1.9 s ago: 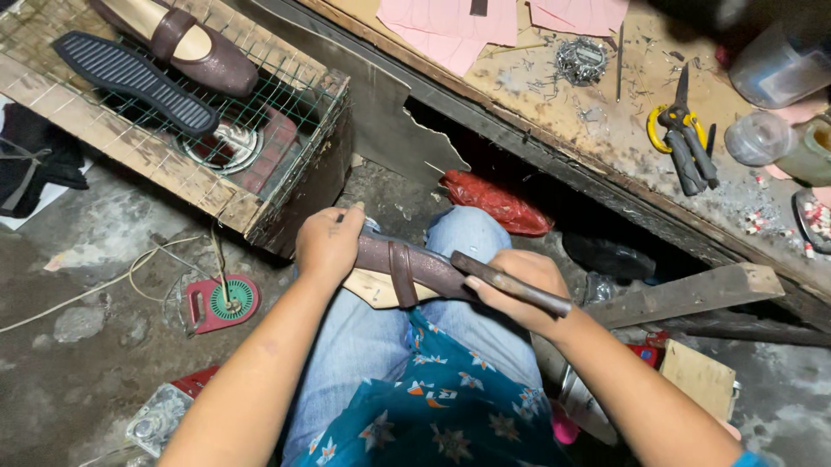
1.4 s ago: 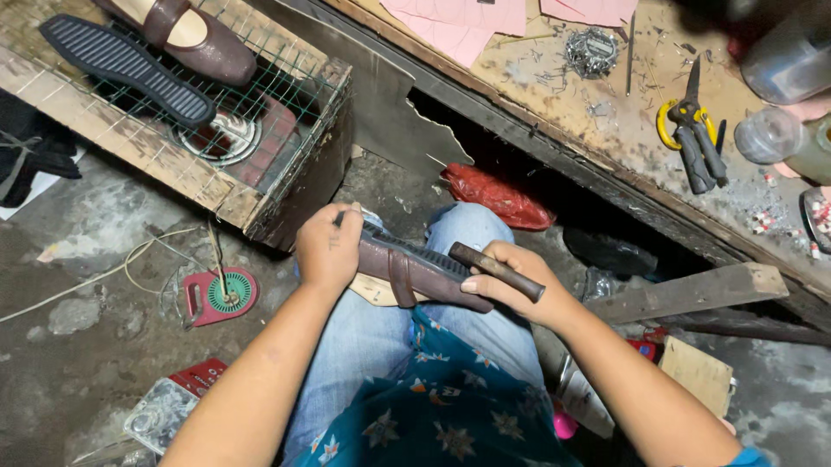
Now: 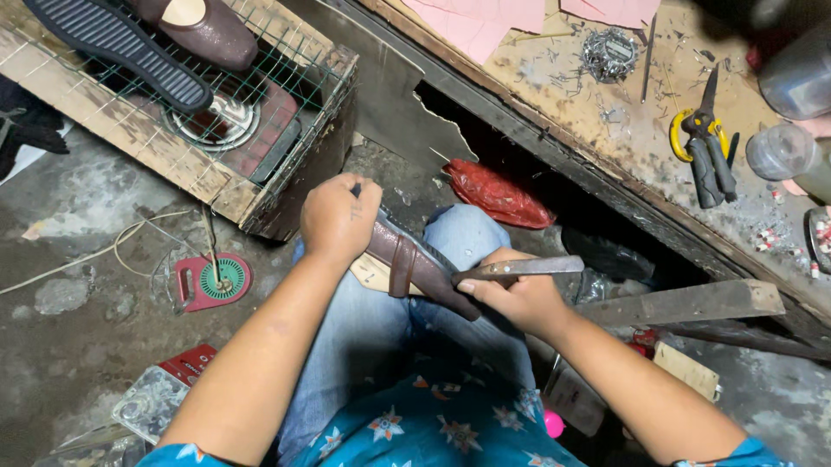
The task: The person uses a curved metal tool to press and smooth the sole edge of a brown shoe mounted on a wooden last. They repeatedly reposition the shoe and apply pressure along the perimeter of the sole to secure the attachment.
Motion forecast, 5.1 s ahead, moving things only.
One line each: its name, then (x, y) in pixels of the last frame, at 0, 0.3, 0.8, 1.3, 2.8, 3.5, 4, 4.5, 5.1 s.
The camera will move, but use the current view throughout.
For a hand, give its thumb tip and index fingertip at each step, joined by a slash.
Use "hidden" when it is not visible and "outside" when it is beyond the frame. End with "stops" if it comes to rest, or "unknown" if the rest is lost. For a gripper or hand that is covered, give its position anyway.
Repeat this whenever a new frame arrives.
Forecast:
brown strap shoe with black sole: (405, 263) (407, 262) (416, 271) (417, 269) (390, 250) (379, 232) (375, 233) (409, 250) (398, 251)
curved-head hammer with wooden handle: (517, 270) (496, 229) (496, 221) (522, 284) (458, 218) (432, 168) (416, 165) (651, 335) (455, 250)
left hand: (373, 184)/(363, 182) (374, 182)/(366, 183) (376, 189)/(365, 189) (379, 193)/(369, 196) (356, 186)/(348, 189) (338, 163)/(329, 161) (325, 180)/(325, 173) (368, 242)/(354, 227) (362, 241)/(351, 225)
right hand: (470, 289)/(473, 284) (449, 263)/(457, 259) (467, 254)/(457, 239) (494, 299)/(490, 285) (423, 241)/(428, 232) (400, 202)/(402, 200) (396, 223)/(393, 181) (531, 343)/(523, 310) (454, 299)/(475, 275)

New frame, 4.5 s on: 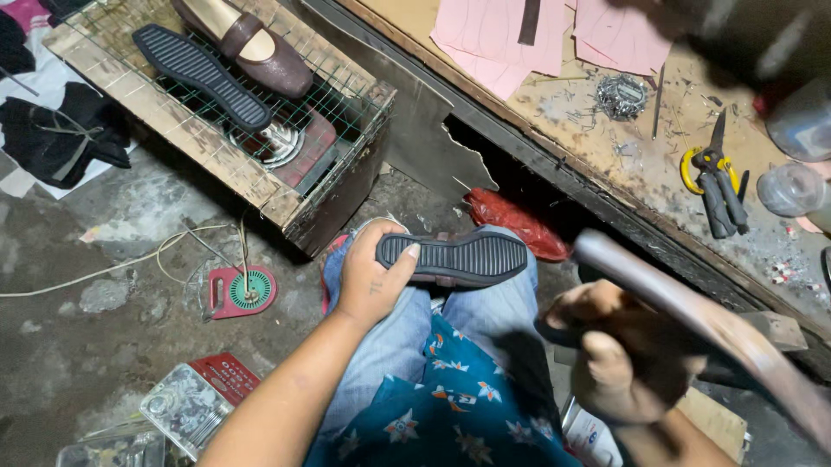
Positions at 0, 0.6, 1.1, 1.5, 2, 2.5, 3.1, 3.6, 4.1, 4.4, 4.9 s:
brown strap shoe with black sole: (449, 258) (438, 260) (451, 258) (453, 258) (450, 260) (440, 269) (376, 315) (398, 339) (426, 358) (430, 348) (375, 338)
curved-head hammer with wooden handle: (688, 318) (491, 262) (760, 306) (735, 380) (567, 294) (430, 285) (553, 319) (535, 327) (546, 367) (540, 389) (517, 325)
left hand: (413, 249)/(401, 235) (406, 249)/(397, 234) (408, 249)/(399, 236) (409, 246)/(401, 233) (411, 256)/(401, 234) (396, 299)/(389, 245) (369, 282)/(372, 226) (414, 317)/(421, 266) (444, 363)/(458, 310) (449, 369)/(461, 321) (385, 344)/(422, 285)
right hand: (577, 326)/(566, 301) (489, 307)/(509, 286) (626, 324)/(610, 319) (616, 337)/(623, 319) (552, 318)/(566, 301) (439, 326)/(447, 317) (516, 309)/(510, 303) (476, 324)/(480, 316) (485, 359)/(506, 342) (492, 365)/(503, 340) (447, 331)/(449, 320)

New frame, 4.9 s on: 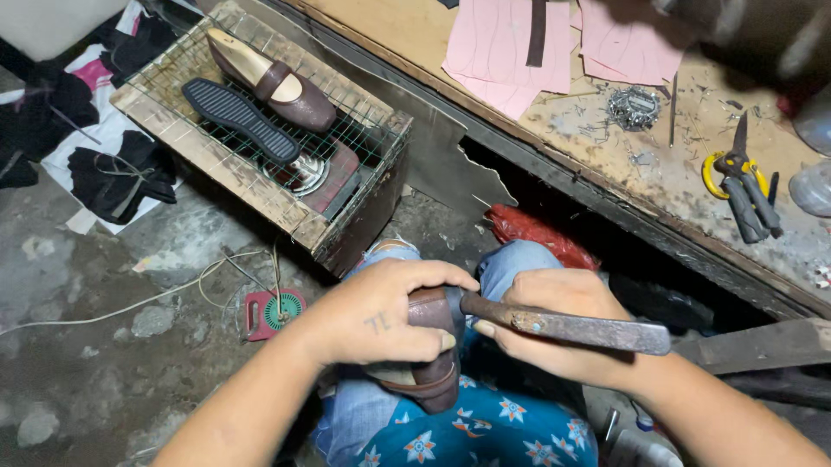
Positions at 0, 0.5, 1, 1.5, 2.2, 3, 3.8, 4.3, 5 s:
brown strap shoe with black sole: (428, 344) (448, 362) (398, 348) (401, 351) (407, 344) stops
curved-head hammer with wooden handle: (561, 328) (548, 324) (520, 298) (461, 342) (469, 310) (475, 299) (473, 306) (489, 341) (489, 354)
left hand: (438, 349)/(468, 294) (465, 370)/(477, 330) (389, 272)/(409, 278) (392, 275)/(409, 282) (395, 261)/(412, 276) (411, 269)/(426, 276) (409, 271)/(423, 286) (411, 288)/(436, 284) (402, 286)/(429, 282)
right hand: (494, 336)/(495, 326) (492, 356)/(499, 341) (484, 331)/(497, 264) (435, 341)/(431, 303) (435, 318)/(430, 287) (439, 321)/(464, 259) (442, 325)/(450, 269) (459, 340)/(458, 300) (459, 351)/(454, 313)

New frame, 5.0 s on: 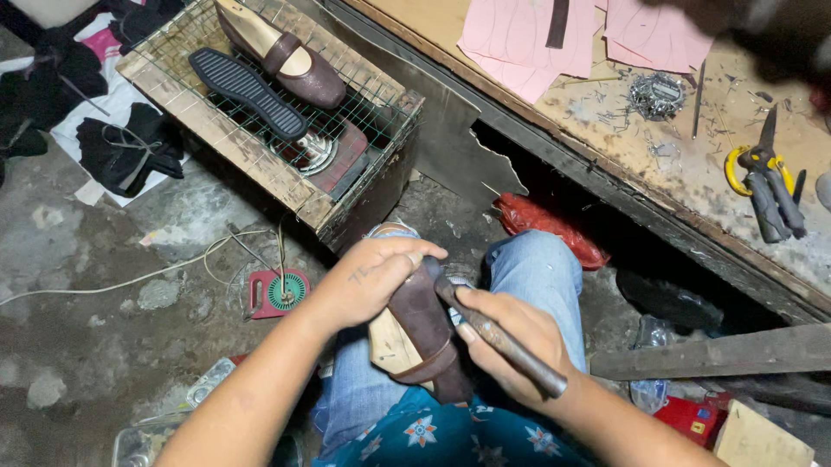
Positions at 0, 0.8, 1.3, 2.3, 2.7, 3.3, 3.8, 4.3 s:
brown strap shoe with black sole: (418, 330) (404, 326) (402, 327) (402, 301) (407, 308) (418, 281) (423, 300) (415, 304)
curved-head hammer with wooden handle: (501, 340) (474, 342) (491, 347) (478, 301) (537, 270) (553, 303) (572, 305) (539, 313)
left hand: (412, 264)/(439, 263) (391, 258)/(415, 257) (407, 274)/(408, 254) (417, 254)/(417, 238) (420, 285)/(419, 239) (437, 314)/(439, 247) (432, 326)/(442, 264) (426, 318)/(428, 259)
right hand: (469, 335)/(466, 295) (446, 337)/(442, 302) (455, 344)/(455, 315) (450, 307)/(431, 286) (494, 282)/(498, 270) (493, 313)/(501, 300) (499, 319)/(511, 313) (475, 325)/(494, 318)

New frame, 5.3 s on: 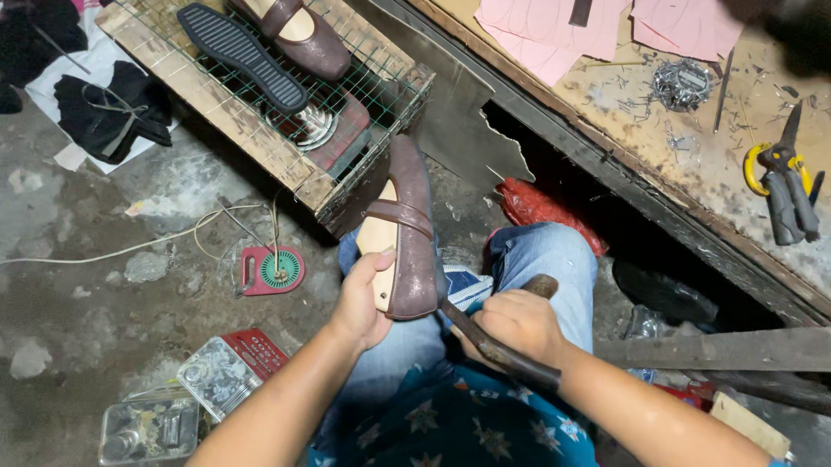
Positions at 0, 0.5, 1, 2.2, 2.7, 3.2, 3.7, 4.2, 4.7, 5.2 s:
brown strap shoe with black sole: (404, 233) (400, 231) (401, 224) (407, 226) (408, 245) (438, 130) (462, 131) (500, 138) (568, 178) outside
curved-head hammer with wooden handle: (504, 348) (493, 314) (489, 267) (503, 289) (586, 164) (602, 57) (601, 36) (623, 66) stops
left hand: (388, 254)/(412, 237) (385, 254)/(406, 239) (387, 247)/(408, 231) (383, 276)/(412, 234) (381, 292)/(422, 252) (418, 232)/(391, 132) (445, 205)/(442, 140) (460, 194)/(486, 146) (520, 199)/(509, 125) (627, 6)/outside
right hand: (462, 332)/(478, 328) (454, 321)/(464, 315) (447, 266)/(460, 271) (470, 318)/(471, 275) (587, 161)/(601, 142) (580, 16)/outside outside (663, 138)/(617, 44) (672, 151)/(692, 70) (589, 165)/outside

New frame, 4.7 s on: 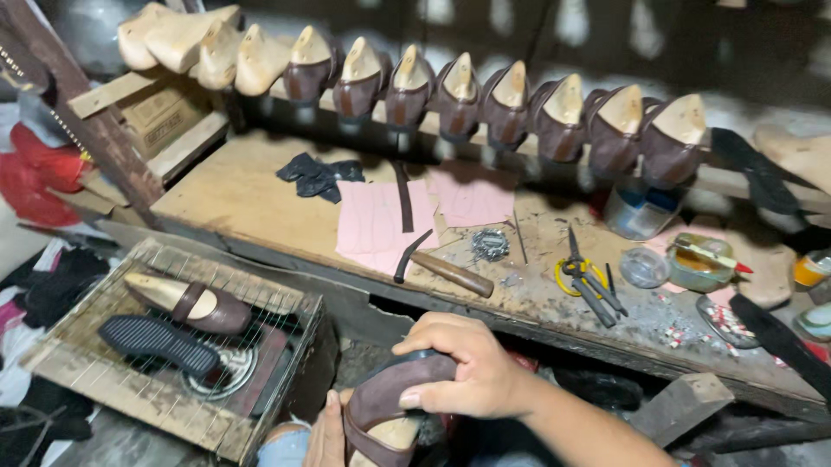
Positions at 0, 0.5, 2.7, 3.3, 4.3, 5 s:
brown strap shoe with black sole: (390, 413) (306, 289) hidden hidden hidden hidden
brown strap shoe with pink underside: (190, 304) (190, 304) (203, 305) (211, 331) (329, 405) (330, 411)
left hand: (386, 419)/(353, 375) (348, 346)/(318, 292) (181, 261)/(129, 298) (118, 347)/(162, 315) outside/(235, 464) outside
right hand: (415, 397)/(405, 350) (381, 416)/(381, 346) unknown

